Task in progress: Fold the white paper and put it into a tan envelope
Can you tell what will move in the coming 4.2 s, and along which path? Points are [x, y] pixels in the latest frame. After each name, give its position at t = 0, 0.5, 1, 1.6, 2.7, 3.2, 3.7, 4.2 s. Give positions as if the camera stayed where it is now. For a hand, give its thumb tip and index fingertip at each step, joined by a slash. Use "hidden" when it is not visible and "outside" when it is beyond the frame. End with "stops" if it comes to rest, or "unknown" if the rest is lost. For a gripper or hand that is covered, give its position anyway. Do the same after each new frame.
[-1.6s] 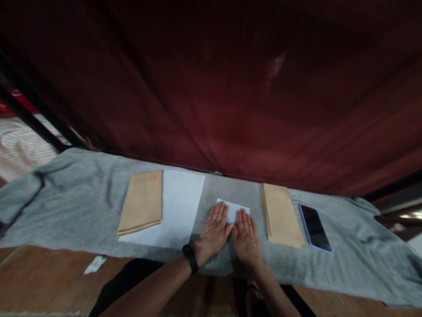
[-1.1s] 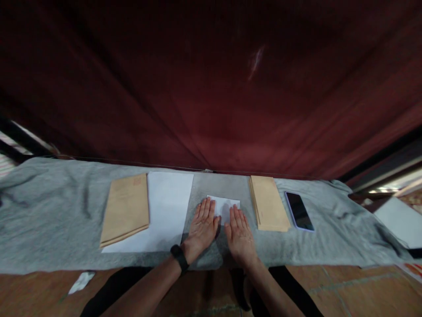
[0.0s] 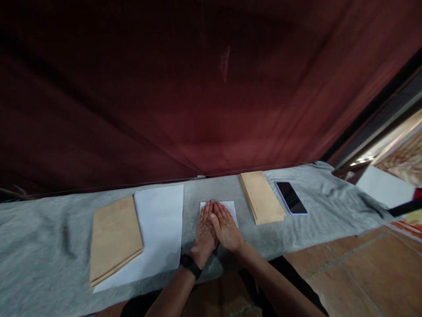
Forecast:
left hand: [218, 222]/[218, 205] [211, 219]/[208, 204] [211, 220]/[204, 205] [218, 232]/[217, 214] [210, 229]/[204, 212] [209, 229]/[204, 212] [230, 237]/[225, 218] [216, 220]/[209, 207]
right hand: [212, 218]/[213, 204] [220, 218]/[224, 205] [228, 219]/[233, 204] [216, 228]/[215, 213] [231, 227]/[234, 210] [217, 244]/[217, 224] [228, 240]/[220, 224] [224, 242]/[227, 221]

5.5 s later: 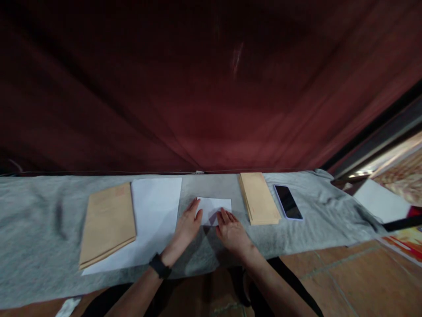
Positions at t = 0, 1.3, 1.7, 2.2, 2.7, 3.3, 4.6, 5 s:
folded white paper: [214, 211] [210, 210] [208, 214] stops
left hand: [200, 210]/[201, 201] [200, 211]/[202, 202] [196, 207]/[196, 193] [220, 225]/[218, 210] [221, 231]/[219, 212] [211, 225]/[210, 208] [233, 257]/[232, 232] [233, 258]/[233, 234]
right hand: [219, 227]/[217, 214] [227, 206]/[228, 205] [228, 218]/[226, 220] [228, 221]/[227, 225] [214, 226]/[213, 211] [214, 223]/[216, 209] [223, 215]/[219, 207] [220, 222]/[216, 210]

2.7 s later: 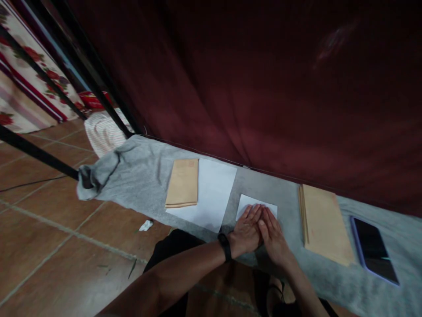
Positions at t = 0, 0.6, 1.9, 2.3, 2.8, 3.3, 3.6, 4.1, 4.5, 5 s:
folded white paper: [257, 214] [257, 214] [257, 214] [257, 214] [257, 214] [257, 214] [257, 214] [263, 211] [283, 203] [267, 214]
left hand: [269, 232]/[269, 213] [258, 221]/[260, 205] [278, 263]/[281, 239] [278, 265]/[282, 242] [270, 247]/[276, 237] [246, 212]/[247, 201] [244, 205]/[246, 193] [251, 200]/[246, 185] [260, 202]/[255, 193] [247, 205]/[249, 189]
right hand: [263, 224]/[263, 209] [263, 221]/[266, 208] [275, 218]/[271, 208] [269, 223]/[266, 210] [267, 222]/[267, 206] [267, 226]/[269, 209] [267, 224]/[269, 208] [256, 225]/[264, 203] [290, 205]/[273, 199] [286, 216]/[282, 218]

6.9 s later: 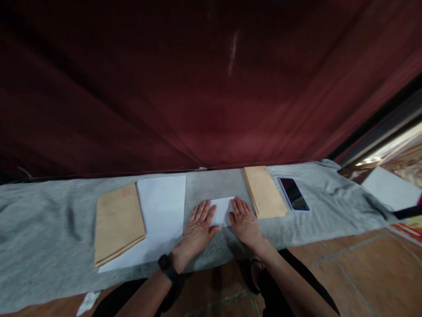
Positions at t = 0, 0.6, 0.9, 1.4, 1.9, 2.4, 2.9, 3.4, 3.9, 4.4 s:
left hand: [218, 227]/[215, 208] [221, 232]/[223, 215] [227, 246]/[223, 221] [228, 256]/[220, 231] [216, 223]/[217, 205] [214, 220]/[215, 204] [213, 220]/[215, 205] [214, 220]/[215, 205] [214, 219]/[214, 205] [221, 222]/[215, 204]
right hand: [232, 215]/[233, 202] [221, 218]/[219, 204] [224, 216]/[222, 203] [224, 216]/[223, 202] [223, 216]/[223, 201] [220, 222]/[217, 208] [219, 222]/[217, 208] [221, 224]/[219, 209] [221, 223]/[220, 209] [230, 218]/[233, 204]

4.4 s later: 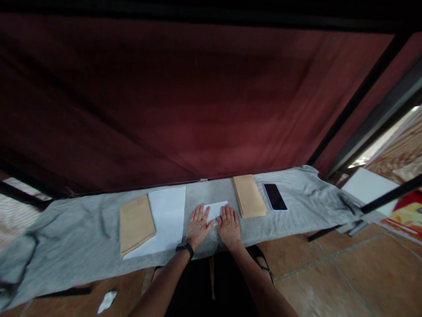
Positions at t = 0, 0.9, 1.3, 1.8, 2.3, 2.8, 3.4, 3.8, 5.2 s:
left hand: [213, 221]/[209, 208] [211, 220]/[210, 208] [208, 218]/[205, 207] [217, 238]/[211, 223] [211, 234]/[210, 220] [211, 223]/[205, 212] [210, 225]/[205, 212] [210, 231]/[212, 224] [211, 236]/[209, 226]
right hand: [220, 218]/[223, 207] [218, 216]/[219, 205] [219, 215]/[222, 204] [219, 215]/[222, 203] [215, 235]/[212, 222] [220, 233]/[221, 218] [216, 219]/[216, 207] [210, 218]/[207, 212] [226, 235]/[225, 219]

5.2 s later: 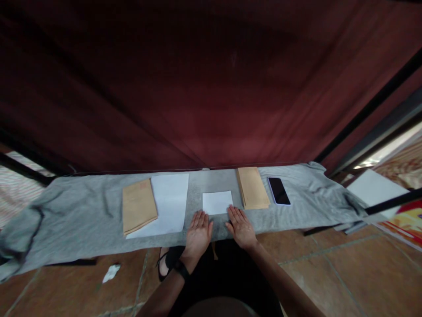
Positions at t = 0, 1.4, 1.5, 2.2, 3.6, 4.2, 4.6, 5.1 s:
folded white paper: [218, 203] [218, 203] [218, 203] [218, 203] [215, 208] [215, 208] [212, 207] [214, 211]
left hand: [213, 224]/[211, 214] [213, 217]/[211, 204] [213, 217]/[211, 205] [212, 217]/[208, 203] [190, 207]/[194, 201] [204, 202]/[203, 204] [199, 205]/[200, 208] [206, 207]/[205, 203]
right hand: [227, 224]/[228, 209] [220, 212]/[218, 202] [221, 212]/[220, 201] [223, 210]/[228, 199] [230, 209]/[227, 211] [233, 205]/[227, 208] [223, 211]/[217, 206] [218, 217]/[215, 207]

